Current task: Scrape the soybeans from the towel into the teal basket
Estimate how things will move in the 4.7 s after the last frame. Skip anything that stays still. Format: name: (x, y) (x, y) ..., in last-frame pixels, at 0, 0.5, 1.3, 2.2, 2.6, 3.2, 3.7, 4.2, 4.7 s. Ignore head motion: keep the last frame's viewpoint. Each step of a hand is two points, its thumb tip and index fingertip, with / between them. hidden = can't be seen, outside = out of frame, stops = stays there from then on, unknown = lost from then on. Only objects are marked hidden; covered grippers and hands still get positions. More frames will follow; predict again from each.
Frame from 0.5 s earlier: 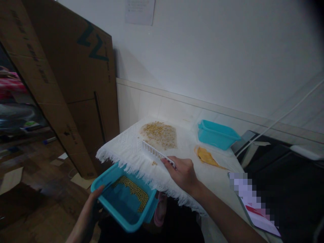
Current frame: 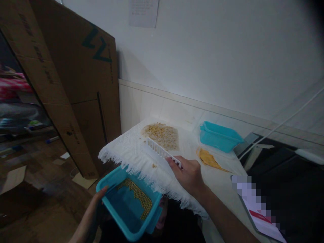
white slotted plastic scraper: (162, 153) (168, 173) (171, 165) (173, 163) (168, 162) (167, 169) (169, 161) (162, 163) (156, 160)
loose soybeans: (156, 142) (154, 147) (151, 145) stops
right hand: (170, 160)/(169, 162) (177, 181)/(175, 183) (181, 174)/(180, 175) (181, 168)/(180, 170) (176, 167)/(175, 169) (176, 175)/(174, 177) (175, 167)/(175, 169) (170, 170)/(170, 170) (165, 165)/(164, 166)

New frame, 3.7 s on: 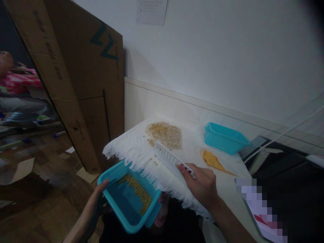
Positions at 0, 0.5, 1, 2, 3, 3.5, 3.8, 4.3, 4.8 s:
white slotted plastic scraper: (173, 160) (167, 162) (160, 158) (171, 156) (173, 158) (174, 163) (172, 166) (167, 168) (161, 173)
right hand: (180, 166)/(178, 168) (175, 168)/(174, 169) (169, 164)/(168, 165) (179, 162)/(179, 163) (180, 162)/(178, 164) (182, 168)/(180, 169) (181, 170)/(180, 171) (174, 172)/(172, 172) (173, 176)/(171, 177)

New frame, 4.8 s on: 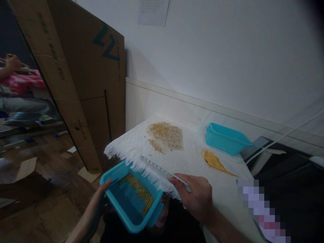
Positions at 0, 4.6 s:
white slotted plastic scraper: (163, 173) (169, 156)
right hand: (174, 176)/(172, 177) (176, 161)/(175, 164)

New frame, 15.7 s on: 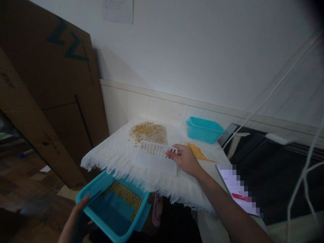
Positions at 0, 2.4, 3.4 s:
white slotted plastic scraper: (156, 157) (178, 158) (177, 161)
loose soybeans: (147, 139) (153, 146) (150, 145)
right hand: (166, 151)/(168, 155) (189, 159)/(188, 163) (189, 163)/(187, 166)

